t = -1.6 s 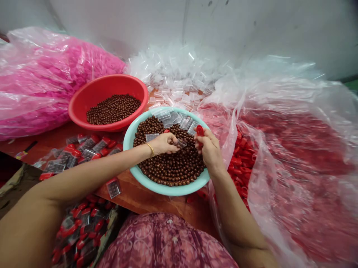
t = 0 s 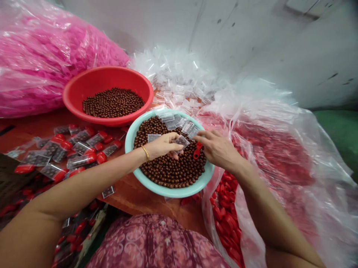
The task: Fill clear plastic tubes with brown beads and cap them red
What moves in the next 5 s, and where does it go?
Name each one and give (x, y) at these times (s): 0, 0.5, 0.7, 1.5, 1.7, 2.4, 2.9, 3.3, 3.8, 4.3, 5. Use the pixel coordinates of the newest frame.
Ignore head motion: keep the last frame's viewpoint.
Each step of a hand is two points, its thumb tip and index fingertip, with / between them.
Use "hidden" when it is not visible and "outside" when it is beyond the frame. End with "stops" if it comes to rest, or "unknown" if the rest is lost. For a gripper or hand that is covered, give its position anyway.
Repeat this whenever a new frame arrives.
clear plastic tube: (181, 141) (180, 141) (179, 143) (181, 152) (182, 161) (162, 160) hidden hidden hidden hidden hidden
red plastic cap: (200, 144) (194, 133) (184, 137) (187, 150) (190, 161) (172, 158) hidden hidden hidden hidden hidden
clear plastic tube: (154, 138) (154, 138) (154, 138) (154, 138) (154, 138) (154, 138) (154, 138) (158, 139) (158, 157) (161, 149) (181, 140)
red plastic cap: (167, 139) (167, 139) (167, 139) (167, 139) (167, 139) (167, 139) (161, 149) (180, 152) (186, 147) (190, 146) (206, 141)
left hand: (185, 148)/(184, 145) (184, 153)/(183, 145) (184, 153)/(185, 144) (181, 162)/(179, 159) (181, 169)/(179, 165) (166, 163)/(163, 162) (88, 156)/(82, 150) (158, 144)/(161, 137) (156, 149)/(161, 152) (161, 152)/(156, 149) (186, 150)/(186, 143)
right hand: (203, 145)/(193, 138) (197, 138)/(189, 133) (190, 142)/(180, 133) (192, 153)/(182, 146) (197, 133)/(181, 129) (194, 129)/(179, 131) (168, 142)/(167, 141) (186, 155)/(182, 151) (194, 143)/(192, 147) (194, 146)/(193, 145) (210, 138)/(206, 137)

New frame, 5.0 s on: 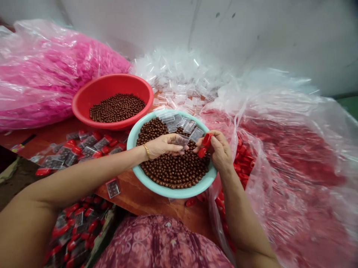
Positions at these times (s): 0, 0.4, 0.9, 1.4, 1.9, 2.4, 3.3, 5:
clear plastic tube: (181, 141) (179, 139) (180, 149) (178, 139) (180, 143) (179, 142) (184, 155) hidden
red plastic cap: (206, 140) (200, 139) (203, 140) (208, 138) (186, 136) (187, 143) (188, 154) hidden
left hand: (186, 150)/(186, 143) (180, 147)/(183, 143) (181, 152)/(181, 154) (185, 153)/(185, 142) (188, 153)/(185, 147) (187, 152)/(185, 146) (189, 165)/(184, 162) (111, 144)/(113, 139)
right hand: (210, 136)/(207, 136) (202, 134)/(198, 136) (205, 136)/(198, 136) (212, 135)/(202, 137) (191, 139)/(183, 132) unknown

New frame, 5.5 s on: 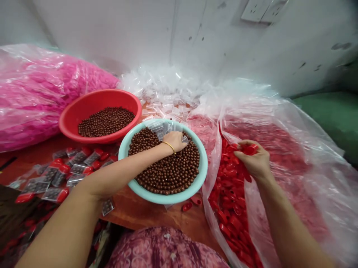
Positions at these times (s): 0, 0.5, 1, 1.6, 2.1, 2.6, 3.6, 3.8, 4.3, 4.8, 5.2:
bunch of red caps: (249, 150) (186, 150) (180, 156) (177, 153) stops
clear plastic tube: (184, 138) (158, 155) (168, 146) (163, 146) (163, 148) (164, 147) (161, 155) (168, 156) (169, 171) (105, 159) (108, 163)
red plastic cap: hidden hidden (192, 143) (190, 139) (186, 144) (173, 141) (166, 154) (172, 156) (173, 171) (111, 154) (113, 157)
left hand: (187, 143)/(181, 142) (154, 158)/(154, 157) (171, 155)/(172, 151) (169, 153)/(168, 145) (168, 153)/(169, 148) (169, 151)/(168, 147) (164, 159)/(161, 159) (171, 163)/(166, 160) (168, 173)/(165, 168) (115, 160)/(105, 163) (116, 162)/(107, 164)
right hand: (235, 150)/(239, 144) (182, 141)/(184, 131) (178, 140)/(177, 132) (177, 140)/(178, 146) (169, 149)/(171, 147) (175, 145)/(172, 153) (165, 160)/(164, 145) (170, 150)/(173, 156) (162, 147)/(160, 139) (162, 162)/(159, 155) (165, 162)/(167, 162)

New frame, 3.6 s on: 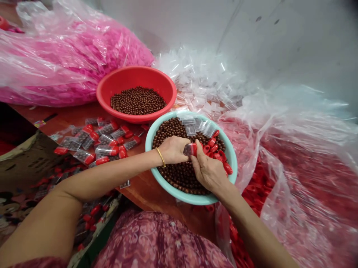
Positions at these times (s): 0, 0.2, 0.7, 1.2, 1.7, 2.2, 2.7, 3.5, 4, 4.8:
clear plastic tube: (188, 150) (195, 153) (192, 168) (134, 137) (134, 141) hidden hidden hidden hidden hidden
red plastic cap: (194, 150) (201, 154) (198, 170) (141, 134) (140, 137) hidden hidden hidden hidden hidden
clear plastic tube: hidden hidden hidden hidden hidden hidden hidden (185, 139) (198, 140) (198, 142)
red plastic cap: hidden hidden hidden (189, 156) (183, 157) (196, 147) (214, 142) (216, 139) (217, 137) (208, 137)
clear plastic tube: hidden hidden hidden hidden hidden (194, 129) (187, 142) (177, 162) stops
left hand: (190, 155)/(186, 153) (198, 161)/(191, 155) (191, 169)/(187, 163) (143, 141)/(133, 141) (142, 143)/(132, 142) (159, 128)/(160, 127) unknown
right hand: (193, 156)/(194, 140) (205, 149)/(202, 155) (196, 143)/(191, 132) (187, 157)/(185, 149) (188, 157)/(189, 158) (203, 150)/(198, 148) (216, 145)/(213, 144) (217, 145)/(216, 143) (215, 140)/(210, 135) (210, 143)/(203, 135)

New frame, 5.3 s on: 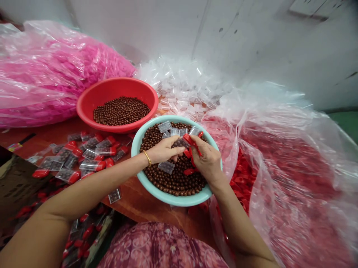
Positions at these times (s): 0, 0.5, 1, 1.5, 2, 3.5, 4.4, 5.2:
clear plastic tube: (181, 144) (177, 145) (181, 153) (179, 163) hidden hidden hidden hidden
red plastic cap: (189, 140) (184, 142) (187, 152) (184, 163) hidden hidden hidden hidden
clear plastic tube: (166, 167) (166, 167) (166, 167) (165, 166) (164, 165) (181, 150) (181, 150) (183, 167)
red plastic cap: hidden hidden hidden hidden hidden (205, 143) (189, 145) (187, 166)
left hand: (188, 150)/(183, 148) (186, 153)/(182, 149) (183, 163)/(180, 159) (180, 169)/(180, 161) unknown
right hand: (193, 145)/(187, 136) (189, 149)/(182, 138) (197, 143)/(190, 131) (181, 133)/(168, 126) (161, 166)/(164, 162) (207, 138)/(201, 133) (191, 151)/(183, 139) (186, 138)/(172, 129)

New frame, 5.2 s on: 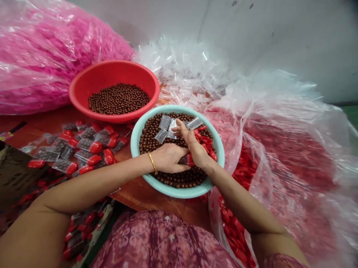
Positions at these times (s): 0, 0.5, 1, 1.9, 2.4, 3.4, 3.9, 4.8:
clear plastic tube: (173, 129) (173, 129) (173, 129) (183, 147) (189, 149) (190, 148) (189, 146) (180, 135)
red plastic cap: (192, 163) (192, 163) (188, 157) (212, 150) (204, 152) (196, 144) (200, 144) (203, 155)
right hand: (191, 130)/(175, 120) (199, 157)/(193, 150) (192, 158)/(191, 160) (206, 147)/(207, 149) (207, 147)/(203, 141) (202, 152)/(196, 144) (208, 150)/(201, 144) (199, 136)/(195, 135)

